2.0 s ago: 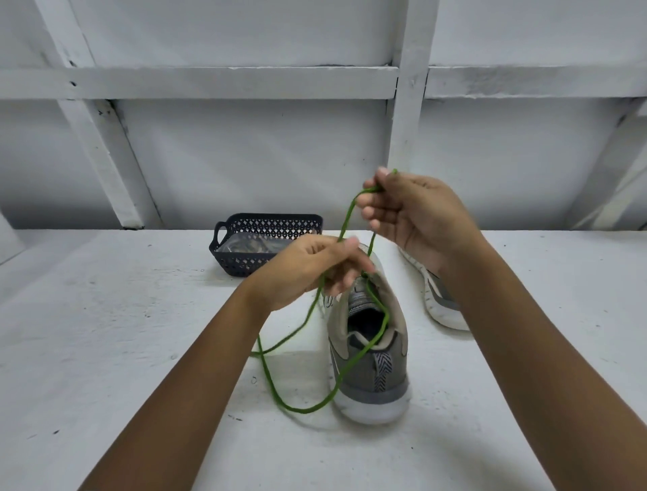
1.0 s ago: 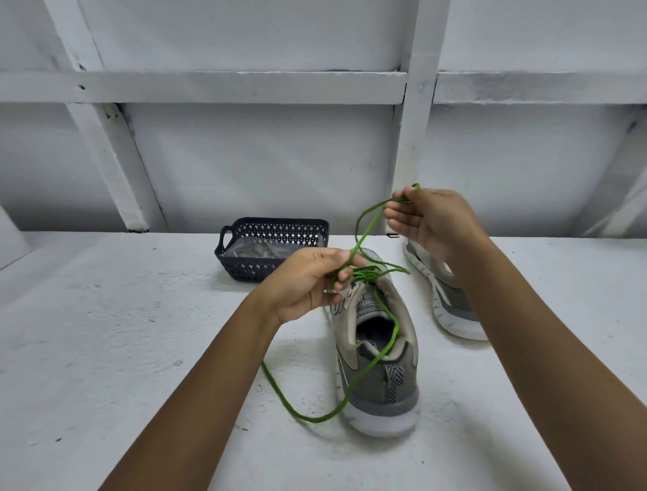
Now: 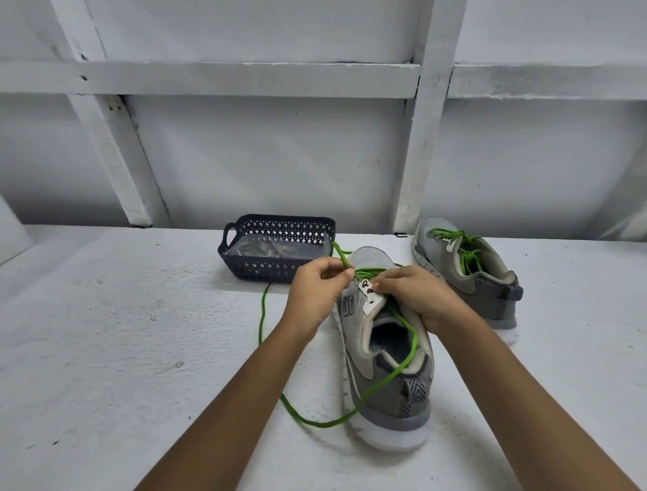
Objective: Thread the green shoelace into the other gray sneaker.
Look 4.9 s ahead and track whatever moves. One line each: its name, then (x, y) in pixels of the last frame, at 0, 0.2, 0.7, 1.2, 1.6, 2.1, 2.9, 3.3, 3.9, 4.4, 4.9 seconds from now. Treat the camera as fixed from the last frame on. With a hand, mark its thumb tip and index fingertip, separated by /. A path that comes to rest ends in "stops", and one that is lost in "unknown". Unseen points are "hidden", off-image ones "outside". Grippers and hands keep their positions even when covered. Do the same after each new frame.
green shoelace: (364, 273) (365, 274) (369, 275) (367, 275) (367, 275) (368, 276) (366, 276) (364, 276) (390, 299) (377, 288) (370, 277)
left hand: (351, 270)/(355, 267) (354, 273)/(358, 270) (358, 272)/(360, 270) (352, 272)/(359, 269) (352, 273)/(359, 271) (356, 273)/(361, 270) (378, 291)/(371, 302) (357, 303)/(362, 284) (357, 301)/(359, 284) (364, 301)/(361, 288) (367, 300)/(374, 291)
right hand: (369, 288)/(366, 291) (371, 288)/(368, 291) (370, 289)/(366, 296) (368, 288)/(365, 295) (369, 288)/(367, 294) (370, 287)/(367, 296) (370, 291)/(365, 299) (371, 280)/(367, 287) (447, 311)/(449, 319) (392, 270)/(405, 289) (328, 237)/(325, 238)

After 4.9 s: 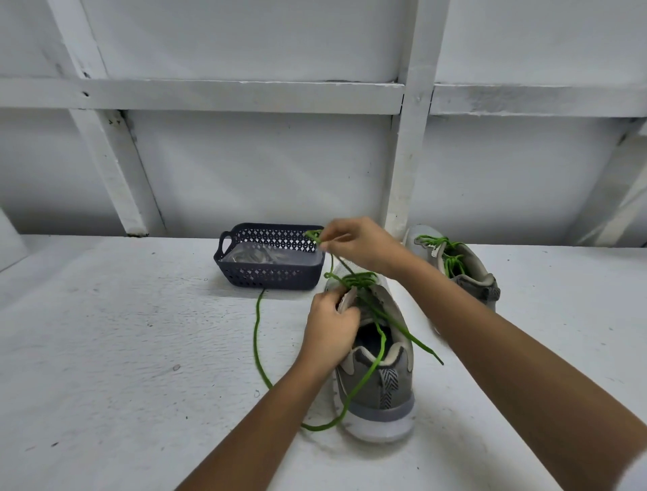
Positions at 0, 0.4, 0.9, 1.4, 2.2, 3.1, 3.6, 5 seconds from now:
green shoelace: (359, 280) (355, 284) (354, 284) (366, 291) (366, 291) (366, 287) (358, 283) (386, 279)
left hand: (356, 303)/(363, 294) (352, 306)/(365, 310) (352, 305)/(363, 300) (351, 305)/(361, 303) (352, 303)/(358, 300) (352, 303)/(349, 282) (356, 302)/(353, 280) (406, 289)/(401, 306)
right hand: (319, 244)/(317, 244) (361, 284)/(365, 290) (367, 282)/(365, 292) (379, 279)/(384, 291) (391, 277)/(402, 293) (373, 307)/(375, 313) (355, 294)/(359, 289) (382, 213)/(378, 213)

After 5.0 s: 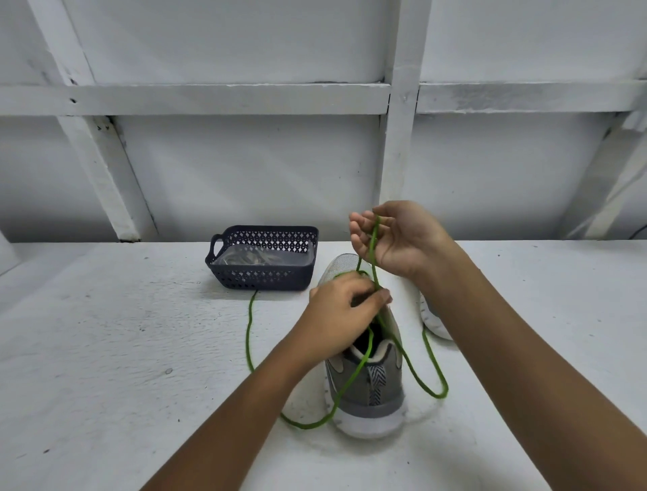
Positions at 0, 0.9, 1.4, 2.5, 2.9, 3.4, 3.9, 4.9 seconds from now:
green shoelace: (374, 277) (358, 271) (358, 269) (360, 276) stops
left hand: (393, 286)/(389, 303) (335, 238)/(344, 242) (307, 219)/(315, 222) (359, 291)/(369, 296) (360, 290)/(371, 297) (362, 288)/(370, 295) (362, 286)/(368, 301) (340, 260)/(347, 263)
right hand: (369, 212)/(364, 212) (348, 259)/(344, 269) (390, 287)/(369, 287) (377, 279)/(380, 272) (375, 279)/(378, 271) (371, 279)/(373, 273) (371, 281)/(376, 277) (368, 279)/(365, 293)

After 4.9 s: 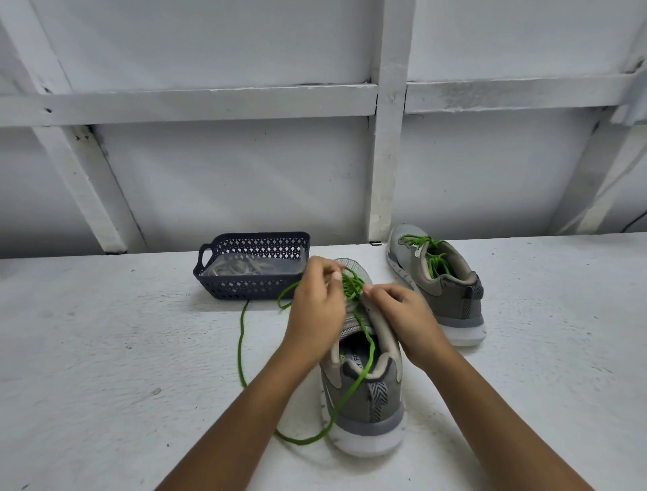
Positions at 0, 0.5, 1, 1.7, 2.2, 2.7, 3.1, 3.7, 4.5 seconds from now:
green shoelace: (353, 288) (347, 293) (357, 289) (356, 292) (357, 305) (360, 298) (356, 298) (362, 306) (352, 307)
left hand: (332, 268)/(339, 271) (285, 277)/(294, 279) (355, 291)/(353, 289) (355, 293)/(346, 284) (357, 351)/(357, 347) (370, 307)/(351, 303) (348, 299)/(344, 285) (361, 307)/(361, 316) (352, 291)/(356, 304)
right hand: (361, 286)/(359, 300) (362, 285)/(358, 298) (365, 285)/(362, 293) (365, 286)/(359, 300) (365, 284)/(360, 294) (366, 286)/(359, 298) (365, 285)/(359, 295) (364, 285)/(360, 294) (366, 301)/(346, 287)

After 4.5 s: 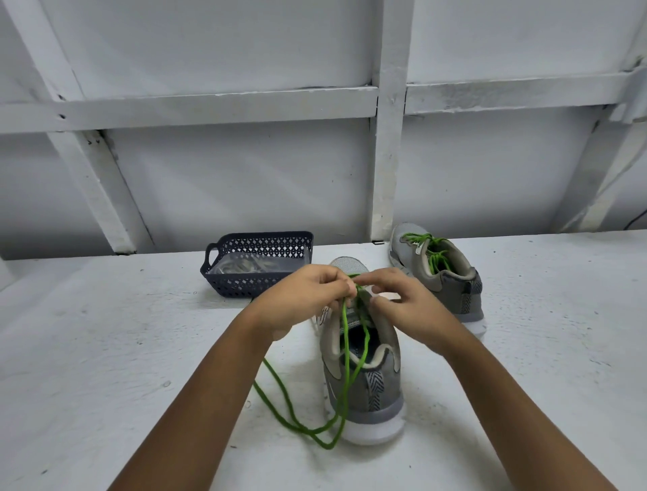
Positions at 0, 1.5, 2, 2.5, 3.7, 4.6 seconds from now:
green shoelace: (354, 302) (350, 281) (349, 289) (346, 284) stops
left hand: (353, 286)/(357, 298) (339, 266)/(355, 291) (340, 271)/(348, 283) (321, 298)/(332, 299) (329, 282)/(330, 280) (327, 284)/(329, 281)
right hand: (367, 297)/(348, 282) (373, 196)/(369, 205) (330, 249)/(329, 263) (392, 202)/(388, 208) (343, 294)/(342, 300) (346, 297)/(343, 301)

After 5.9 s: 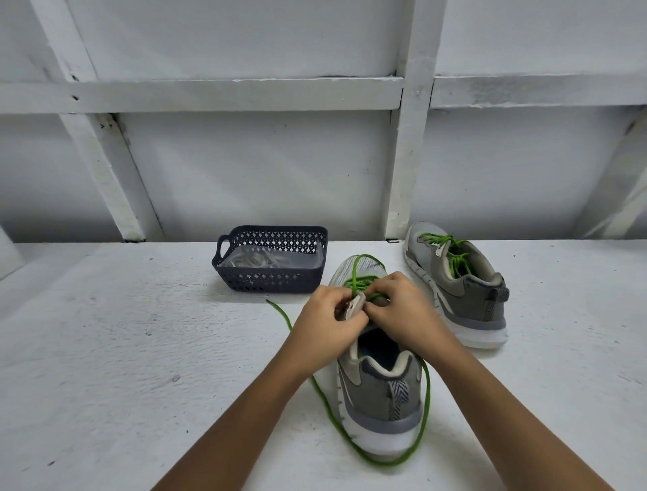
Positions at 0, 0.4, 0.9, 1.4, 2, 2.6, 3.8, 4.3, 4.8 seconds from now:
green shoelace: (360, 284) (365, 286) (379, 306) (361, 287) (379, 309) (361, 287) (387, 288) (369, 284) (370, 283)
left hand: (362, 306)/(362, 292) (354, 303)/(349, 280) (355, 305)/(355, 288) (353, 304)/(366, 300) (353, 306)/(354, 287) (356, 305)/(357, 293) (393, 296)/(400, 313) (316, 209)/(337, 228) (342, 227)/(348, 228)
right hand: (362, 300)/(358, 295) (380, 277)/(378, 281) (420, 315)/(423, 332) (356, 295)/(357, 285) (394, 308)/(403, 324) (360, 295)/(358, 300) (385, 228)/(380, 223) (373, 267)/(361, 277) (370, 263)/(360, 274)

